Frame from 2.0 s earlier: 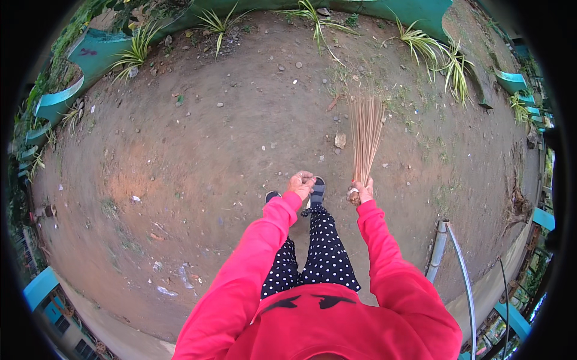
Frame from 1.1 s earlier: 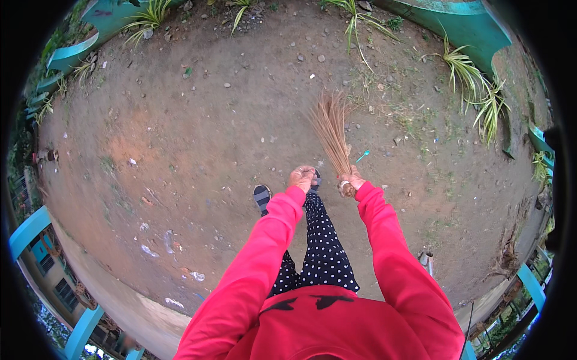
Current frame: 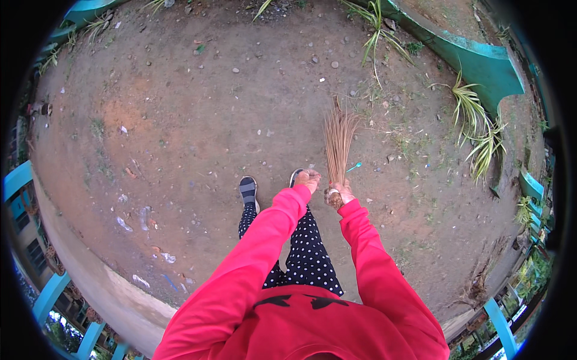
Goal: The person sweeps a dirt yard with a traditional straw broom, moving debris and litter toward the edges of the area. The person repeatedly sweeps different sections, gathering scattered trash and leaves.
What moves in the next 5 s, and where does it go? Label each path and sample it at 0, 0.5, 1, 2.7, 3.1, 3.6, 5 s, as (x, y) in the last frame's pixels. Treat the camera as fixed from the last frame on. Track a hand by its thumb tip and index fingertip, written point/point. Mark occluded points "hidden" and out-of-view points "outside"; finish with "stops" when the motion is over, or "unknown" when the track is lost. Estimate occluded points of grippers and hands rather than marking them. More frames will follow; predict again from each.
straw broom: (337, 155) (330, 123) (316, 135) (165, 37) outside outside (152, 51)
long brown dry leaf: (336, 102) (297, 98) (114, 142) stops
left hand: (318, 175)/(317, 175) (300, 166)/(300, 166) (304, 171)/(300, 170) (184, 49)/(191, 54) outside/(219, 7) (204, 9)/(212, 16) (161, 58)/(173, 65)
right hand: (331, 185)/(336, 179) (319, 161)/(329, 151) (304, 189)/(316, 176) (188, 43)/(197, 36) outside outside (158, 60)/(166, 50)

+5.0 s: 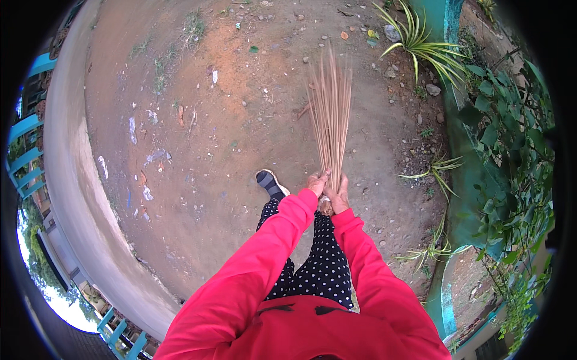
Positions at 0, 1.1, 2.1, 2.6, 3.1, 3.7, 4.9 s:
straw broom: (331, 135) (222, 81) (374, 28) (363, 17) (370, 19) outside (261, 40)
crumpled whitish plastic piece: (392, 32) (392, 32) (392, 32) (392, 32) outside (205, 27) (205, 27)
yellow leaf: (371, 33) (371, 33) outside (231, 13) stops
left hand: (328, 168)/(324, 175) (239, 115)/(239, 122) (353, 58)/(349, 62) (342, 50)/(342, 57) (339, 51)/(339, 57) (313, 33)/(315, 45) (263, 68)/(258, 71)
right hand: (324, 187)/(339, 171) (235, 126)/(249, 108) (367, 59)/(384, 56) (380, 53)/(391, 47) (385, 53)/(393, 50) (335, 21)/(348, 17) (248, 69)/(263, 59)

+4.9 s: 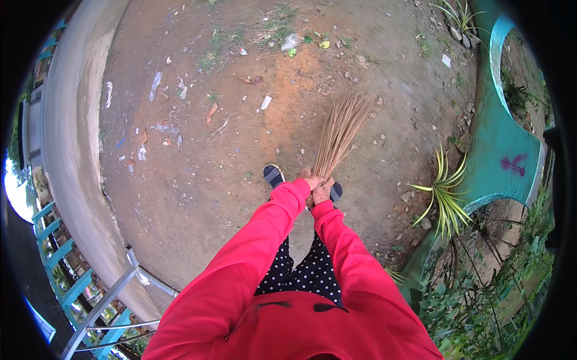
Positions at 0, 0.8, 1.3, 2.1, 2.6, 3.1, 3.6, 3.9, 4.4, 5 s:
straw broom: (336, 144) (214, 105) (215, 119) (253, 62) (310, 15) (290, 59) (333, 20) (293, 37) (289, 5) (331, 7)
crumpled whitish plastic piece: (289, 42) (289, 42) (289, 42) (289, 42) (312, 4) outside stops
left hand: (320, 178)/(314, 169) (238, 147)/(227, 143) (233, 138)/(233, 143) (277, 96)/(268, 93) (327, 40)/(320, 40) (325, 74)/(317, 77) (354, 41)/(343, 45) (326, 59)/(312, 60) (306, 40)/(297, 38) (340, 51)/(334, 46)
right hand: (309, 177)/(325, 168) (231, 157)/(243, 136) (230, 148)/(238, 133) (271, 102)/(283, 83) (324, 48)/(333, 34) (322, 68)/(323, 63) (352, 42)/(361, 37) (329, 61)/(330, 50) (302, 38)/(312, 27) (331, 53)/(348, 38)

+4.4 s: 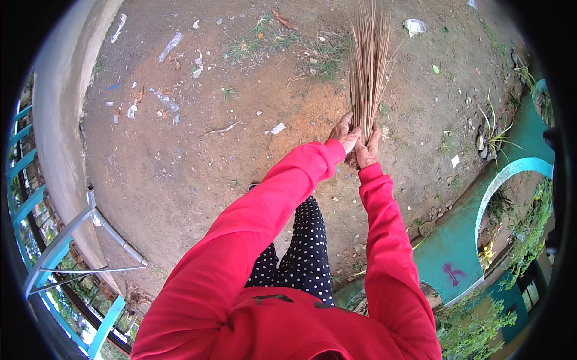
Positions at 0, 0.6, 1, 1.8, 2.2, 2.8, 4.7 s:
straw broom: (366, 81) (402, 123) (221, 125) (160, 100) (160, 108) (162, 102) (116, 118)
left hand: (356, 131)/(349, 117) (376, 170)/(375, 154) (252, 154)/(252, 156) (175, 138)/(174, 133) (172, 119)/(174, 121) (176, 116)/(176, 116) (120, 124)/(124, 125)
right hand: (355, 138)/(370, 123) (370, 179)/(392, 167) (255, 174)/(260, 148) (170, 146)/(177, 125) (172, 123)/(182, 113) (171, 119)/(179, 111) (119, 130)/(128, 121)

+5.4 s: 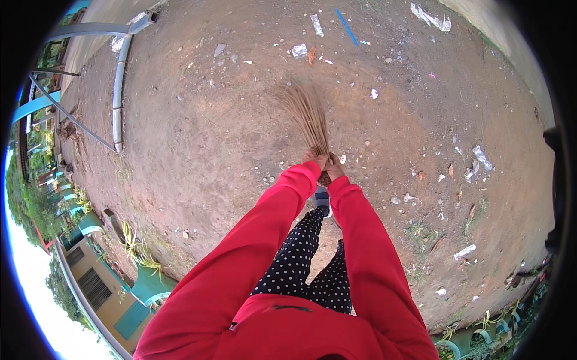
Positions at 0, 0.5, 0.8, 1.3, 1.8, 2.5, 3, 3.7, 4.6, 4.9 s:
straw broom: (311, 129) (309, 120) (385, 127) (253, 89) (380, 75) (369, 50) (334, 17) (414, 67) (440, 23) (470, 42)
blue drinking straw: (346, 27) (346, 27) (346, 27) (346, 27) (355, 28) (375, 26) (448, 30) (453, 31) stops
square white wrapper: (299, 50) (299, 50) (299, 50) (299, 50) (410, 81) (449, 114) stops
narrow white wrapper: (316, 25) (316, 25) (316, 25) (316, 25) (316, 25) (386, 27) (493, 135) stops
orange-brown dry leaf: (311, 56) (330, 65) (374, 54) (492, 113) stops
left hand: (325, 156)/(315, 153) (332, 162)/(322, 155) (369, 156)/(364, 145) (272, 117)/(265, 117) (358, 106)/(354, 98) (349, 76)/(345, 71) (336, 40)/(328, 40) (405, 90)/(396, 87) (439, 50)/(430, 42) (456, 45)/(449, 43)
right hand: (320, 160)/(329, 150) (321, 169)/(335, 153) (356, 158)/(375, 156) (271, 123)/(277, 106) (348, 106)/(366, 109) (339, 78)/(355, 83) (331, 44)/(341, 47) (403, 82)/(408, 92) (440, 44)/(448, 54) (457, 35)/(460, 49)

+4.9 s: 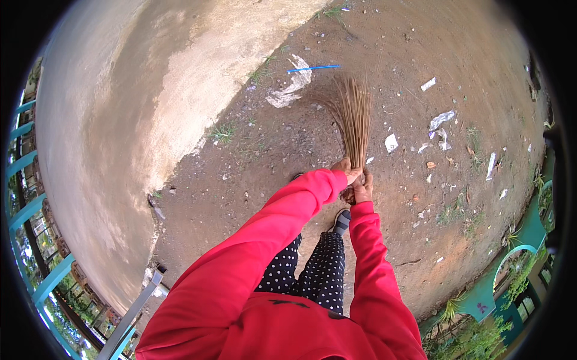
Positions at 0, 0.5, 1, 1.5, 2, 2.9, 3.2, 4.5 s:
straw broom: (355, 130) (341, 113) (361, 168) (400, 202) (457, 186) (439, 244) (447, 193) (445, 226)
blue drinking straw: (314, 68) (332, 76) (427, 142) (427, 142) (459, 117) (438, 96) stops
long clear plastic wrapper: (442, 119) (442, 119) (442, 119) (442, 119) (458, 120) (470, 99) stops
left hand: (354, 171)/(345, 164) (345, 142)/(336, 138) (378, 206)/(364, 195) (412, 234)/(405, 224) (443, 219)/(441, 211) (425, 251)/(425, 237) (442, 194)/(439, 183) (452, 214)/(451, 208)
right hand: (348, 178)/(359, 167) (341, 145)/(346, 142) (375, 213)/(376, 204) (415, 245)/(413, 233) (445, 229)/(452, 218) (417, 242)/(415, 246) (436, 183)/(435, 186) (437, 202)/(431, 207)

